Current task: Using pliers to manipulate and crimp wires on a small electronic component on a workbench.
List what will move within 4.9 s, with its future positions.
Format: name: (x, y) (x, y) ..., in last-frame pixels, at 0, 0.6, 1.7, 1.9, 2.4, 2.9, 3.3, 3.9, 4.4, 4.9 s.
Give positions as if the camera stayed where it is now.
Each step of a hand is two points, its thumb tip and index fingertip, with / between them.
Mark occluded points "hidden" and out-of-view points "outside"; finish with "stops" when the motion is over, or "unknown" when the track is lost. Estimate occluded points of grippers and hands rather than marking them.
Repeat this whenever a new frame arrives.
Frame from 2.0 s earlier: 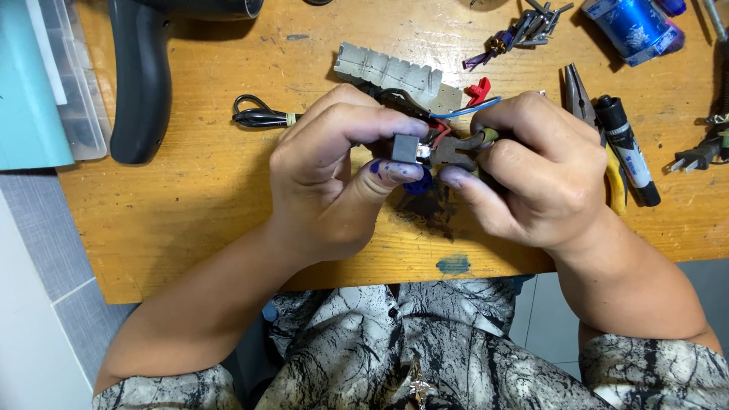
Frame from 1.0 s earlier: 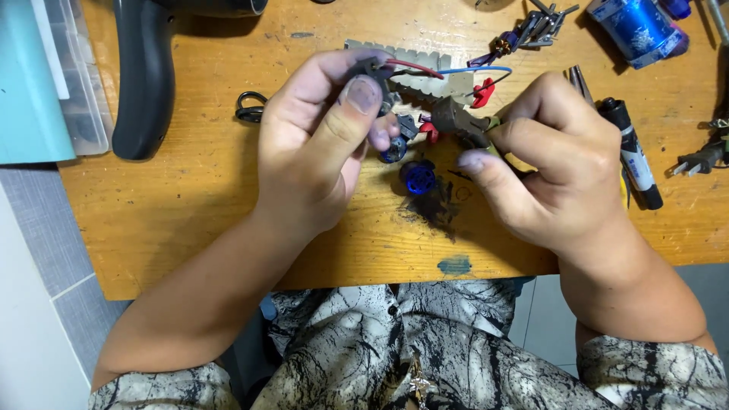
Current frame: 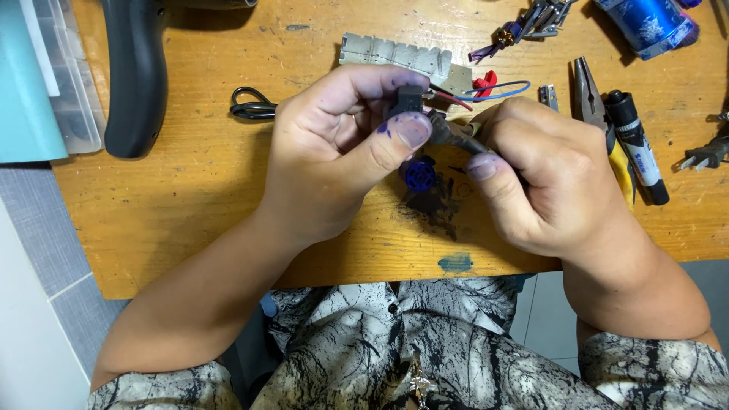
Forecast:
green-handled cutting pliers: (465, 138) (472, 142) (478, 174) (477, 170) (474, 124) (519, 73) (513, 79) (511, 86) (506, 85) (482, 111)
black switch with red wire and attached cord: (410, 102) (431, 122) (439, 157) (442, 157) (409, 109) (343, 58) (466, 89) stops
small black switch with metal terminals: (406, 122) (406, 122) (406, 122) (406, 122) (406, 122) (406, 122) (406, 122) (406, 122) (405, 119) (402, 79)
gray notched heating element: (401, 59) (401, 59) (401, 59) (401, 59) (401, 59) (368, 4) (347, 23) stops
left hand: (420, 128)/(418, 84) (404, 133)/(430, 117) (454, 206)/(449, 119) (452, 198)/(453, 124) (411, 138)/(423, 88) (351, 71)/(335, 36) (390, 129)/(367, 117) (378, 164)/(401, 107) (407, 132)/(405, 105) (382, 74)/(409, 46)
right hand: (481, 155)/(513, 175) (483, 149)/(533, 186) (486, 184)/(522, 201) (490, 185)/(520, 202) (478, 143)/(523, 157) (523, 89)/(560, 124) (519, 95)/(565, 135) (522, 98)/(563, 137) (515, 102)/(554, 134) (488, 127)/(531, 149)

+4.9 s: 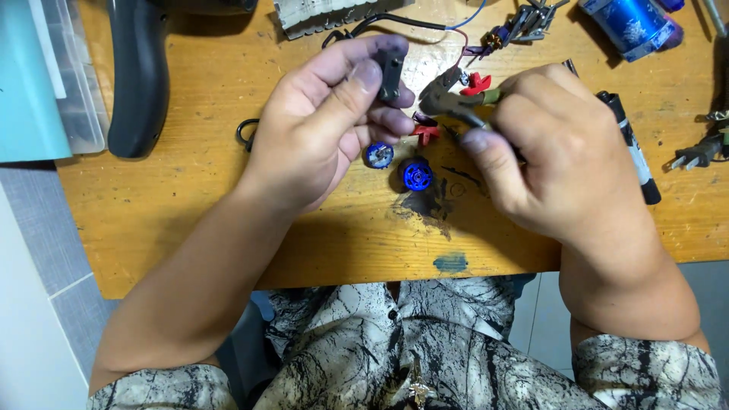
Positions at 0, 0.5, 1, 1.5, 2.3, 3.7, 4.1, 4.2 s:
green-handled cutting pliers: (470, 110) (464, 115) (459, 128) (461, 146) (456, 144) (455, 139) (455, 153) (459, 153)
small black switch with metal terminals: (390, 77) (408, 93) (412, 103) (411, 127) (402, 120) (412, 117) (408, 132) (410, 134)
left hand: (372, 75)/(399, 49) (403, 107)/(410, 68) (407, 115)/(413, 78) (402, 127)/(426, 106) (388, 109)/(419, 96) (411, 122)/(422, 97) (404, 127)/(425, 110) (402, 127)/(427, 114)
right hand: (476, 126)/(519, 147) (467, 129)/(513, 151) (449, 141)/(515, 163) (465, 164)/(512, 178) (465, 151)/(516, 176) (472, 148)/(511, 173) (470, 158)/(527, 185) (473, 161)/(528, 188)

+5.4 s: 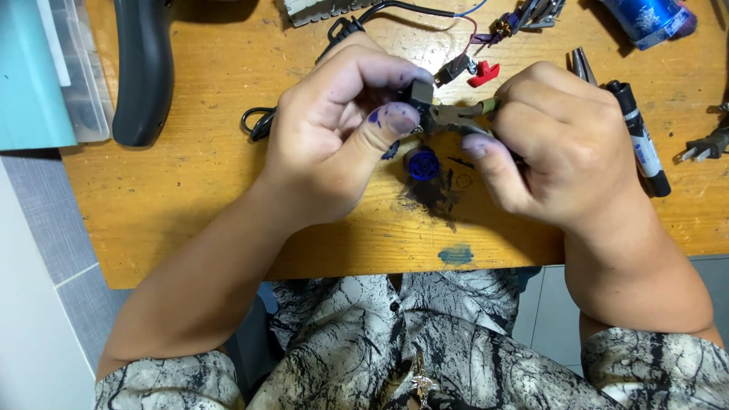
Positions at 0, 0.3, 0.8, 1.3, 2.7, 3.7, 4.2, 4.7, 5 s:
green-handled cutting pliers: (469, 117) (470, 117) (464, 123) (468, 119) (489, 99) (478, 114) (485, 120) (488, 119) (482, 130)
small black switch with metal terminals: (420, 99) (420, 105) (414, 101) (413, 94) (410, 109) (414, 103) (411, 125) stops
left hand: (411, 110)/(421, 82) (414, 114)/(419, 88) (405, 109)/(414, 87) (407, 108)/(406, 88) (392, 119)/(413, 72) (405, 115)/(417, 81) (395, 147)/(413, 88) (399, 128)/(415, 87) (403, 138)/(410, 90)
right hand: (475, 133)/(526, 152) (463, 132)/(519, 151) (450, 137)/(510, 157) (446, 131)/(520, 154) (466, 122)/(544, 135) (453, 121)/(518, 147) (466, 139)/(530, 149) (456, 138)/(533, 156) (453, 145)/(527, 172)

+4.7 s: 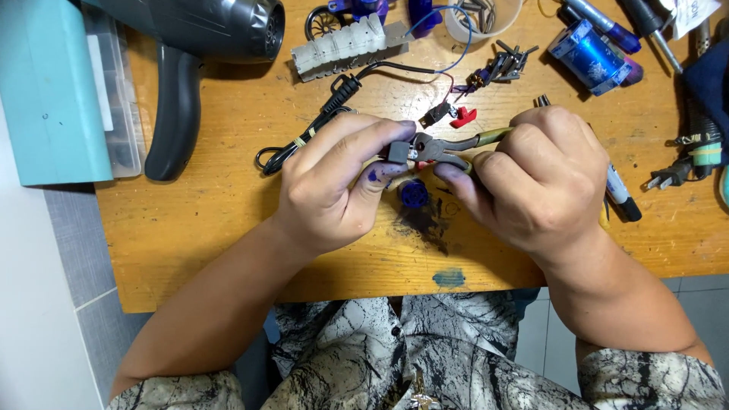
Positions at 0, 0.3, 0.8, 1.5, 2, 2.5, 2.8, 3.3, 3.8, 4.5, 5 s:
green-handled cutting pliers: (467, 151) (462, 161) (468, 151) (467, 153) (474, 150) (476, 147) (472, 155) (467, 172) (457, 175) (448, 177) (468, 149)
small black switch with metal terminals: (400, 153) (399, 154) (405, 154) (395, 148) (399, 153) (404, 162) (399, 160) (401, 151) (400, 140) (399, 142) (373, 115)
left hand: (389, 159)/(401, 126) (392, 167)/(398, 128) (392, 159)/(405, 127) (389, 163)/(399, 121) (384, 155)/(400, 123) (391, 166)/(405, 134) (387, 167)/(404, 132) (392, 162)/(407, 125) (399, 153)/(415, 127) (396, 152)/(418, 132) (385, 141)/(392, 97)
right hand: (440, 168)/(508, 182) (438, 173)/(504, 196) (442, 168)/(503, 174) (445, 172)/(503, 182) (448, 173)/(506, 181) (448, 174)/(500, 183) (442, 177)/(503, 186) (433, 190)/(503, 202) (432, 189)/(498, 208) (430, 191)/(496, 208) (453, 166)/(499, 175)

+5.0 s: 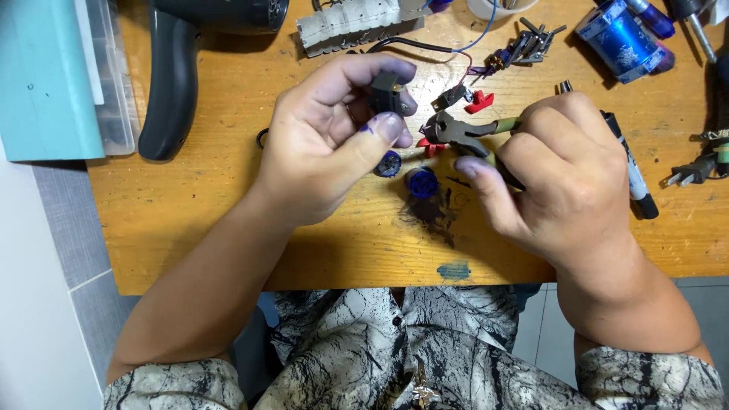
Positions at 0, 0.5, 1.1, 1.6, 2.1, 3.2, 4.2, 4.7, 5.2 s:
green-handled cutting pliers: (487, 138) (494, 135) (564, 88) (526, 139) (520, 154) stops
small black switch with metal terminals: (386, 96) (380, 94) (410, 118) (415, 120) stops
purple motor rotor with copper windings: (497, 61) (497, 61) (497, 61) (497, 61) (499, 63) hidden (453, 120) (451, 125) (446, 127)
left hand: (398, 125)/(407, 77) (385, 124)/(405, 84) (406, 142)/(422, 86) (395, 132)/(416, 95) (403, 137)/(418, 104) (419, 149)/(432, 106) (425, 139)/(430, 130) (425, 142)/(433, 121) (422, 137)/(429, 130)
right hand: (467, 155)/(515, 167) (479, 146)/(523, 160) (540, 92)/(586, 132) (495, 156)/(536, 159) (522, 75)/(523, 66) (620, 2)/(589, 15) (475, 114)/(477, 101) (473, 120)/(478, 110) (476, 124)/(476, 110)

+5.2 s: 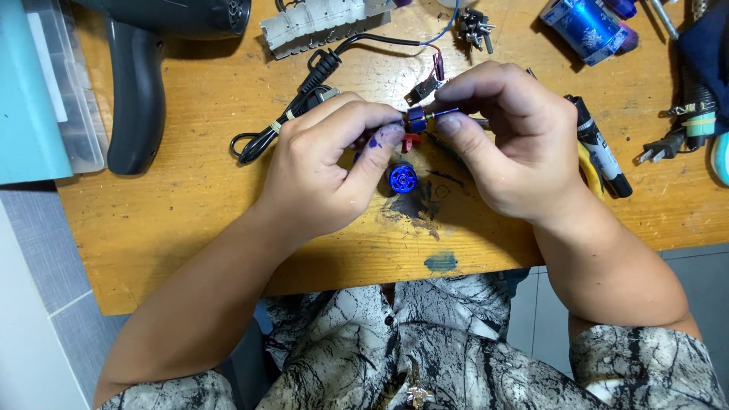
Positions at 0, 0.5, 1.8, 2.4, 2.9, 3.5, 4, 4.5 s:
green-handled cutting pliers: (478, 123) (478, 123) hidden (494, 135) (528, 123) (518, 133) stops
purple motor rotor with copper windings: (417, 118) (421, 127) (397, 114) (356, 83) (247, 28) (346, 67) (342, 76) (366, 91)
left hand: (393, 130)/(400, 123) (409, 156)/(403, 96) (397, 138)/(398, 93) (359, 98)/(368, 62) (241, 46)/(262, 17) (348, 82)/(351, 56) (332, 98)/(337, 68) (353, 104)/(364, 79)
right hand: (447, 114)/(446, 100) (457, 116)/(453, 122) (448, 116)/(434, 96) (486, 152)/(501, 100) (524, 153)/(553, 123) (510, 120)/(548, 76) unknown

